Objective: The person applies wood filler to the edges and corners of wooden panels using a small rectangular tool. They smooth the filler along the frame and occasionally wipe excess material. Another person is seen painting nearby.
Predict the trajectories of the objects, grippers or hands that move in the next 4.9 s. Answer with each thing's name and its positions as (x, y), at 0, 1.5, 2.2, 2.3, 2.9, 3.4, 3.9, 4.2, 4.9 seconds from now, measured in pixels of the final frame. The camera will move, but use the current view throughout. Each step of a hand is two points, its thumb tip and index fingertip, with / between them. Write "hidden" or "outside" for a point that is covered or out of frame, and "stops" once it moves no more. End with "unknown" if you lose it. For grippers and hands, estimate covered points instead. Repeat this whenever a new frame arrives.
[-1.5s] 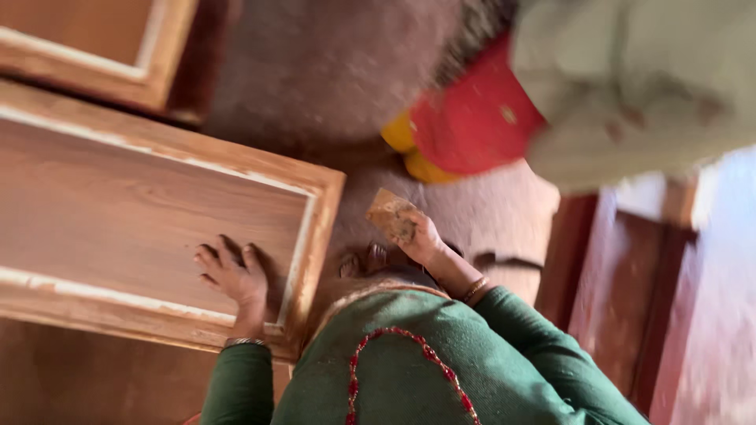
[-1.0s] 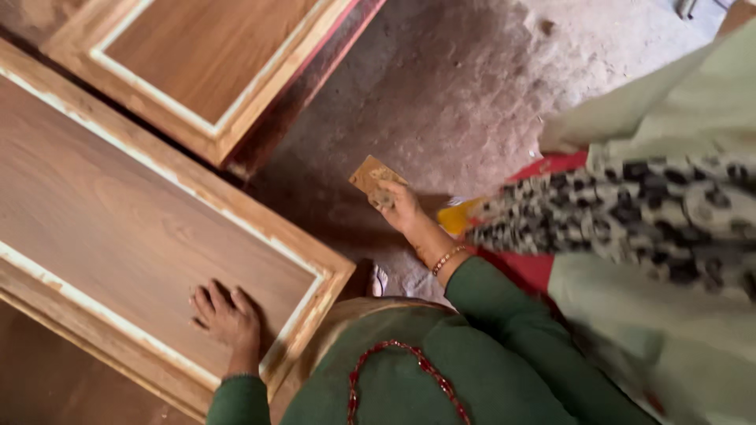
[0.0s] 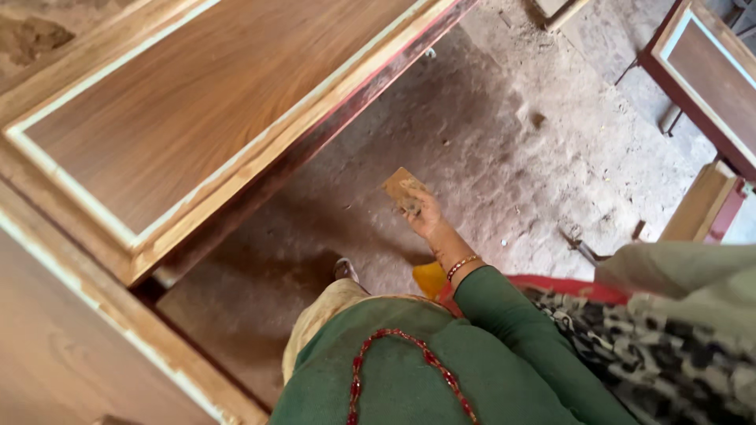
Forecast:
small rectangular putty scraper: (404, 190) outside (41, 20) (32, 49) (71, 51) outside (18, 42) (25, 52) (27, 13)
lump of brown wood filler: (32, 38) (32, 38) (32, 38) (32, 38) (32, 40) (64, 52) (67, 57) (57, 51) (40, 27)
left hand: (124, 390)/(86, 390) (141, 108)/(102, 93) (137, 106)/(97, 99) (135, 105)/(96, 97) (130, 104)/(94, 96) (134, 102)/(99, 98) (133, 102)/(97, 96) (132, 102)/(97, 97) (126, 101)/(93, 97)
right hand: (410, 189)/(407, 181) outside (73, 28)/(41, 31) (63, 54)/(39, 59) (92, 56)/(97, 56) outside (36, 51)/(12, 32) (34, 50)/(30, 59) outside/(19, 5)

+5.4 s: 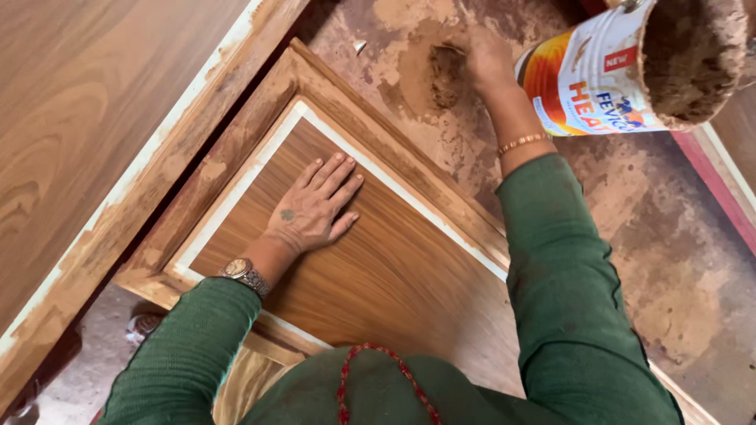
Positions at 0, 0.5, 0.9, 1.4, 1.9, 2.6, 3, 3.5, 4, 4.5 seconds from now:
small rectangular putty scraper: (451, 52) (443, 46) (440, 65) (440, 84) (485, 144) (491, 86) (503, 67) (455, 62) (442, 93) (503, 105)
lump of brown wood filler: (443, 78) (441, 77) (439, 83) (437, 93) (484, 163) (468, 80) (461, 76) (439, 91) (438, 106) (479, 120)
right hand: (461, 44)/(457, 33) (452, 45)/(440, 33) (445, 64)/(433, 56) (450, 85)/(441, 78) (488, 144)/(481, 138) (498, 90)/(493, 68) (499, 67)/(501, 43) (446, 64)/(456, 59) (449, 99)/(438, 96) (509, 104)/(499, 98)

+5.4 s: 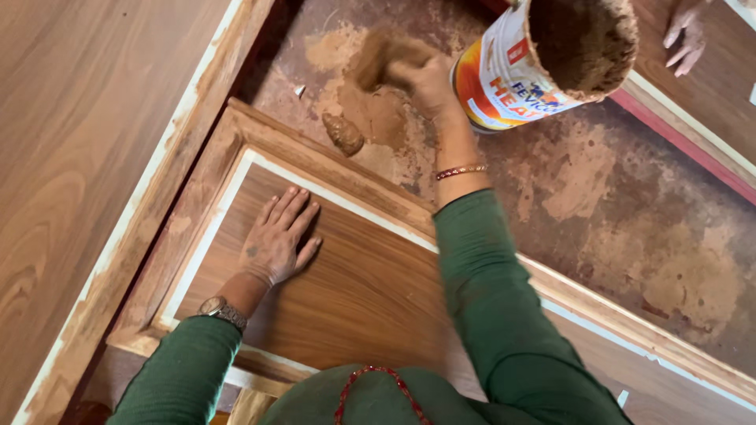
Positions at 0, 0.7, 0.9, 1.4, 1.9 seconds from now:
small rectangular putty scraper: (396, 59) (320, 124) (344, 117) (431, 99) (409, 76)
lump of brown wood filler: (370, 65) (329, 130) (338, 121) (362, 114) (380, 80)
right hand: (392, 69)/(385, 54) (325, 137)/(330, 139) (355, 152)/(361, 155) (434, 98)/(425, 94) (418, 74)/(413, 60)

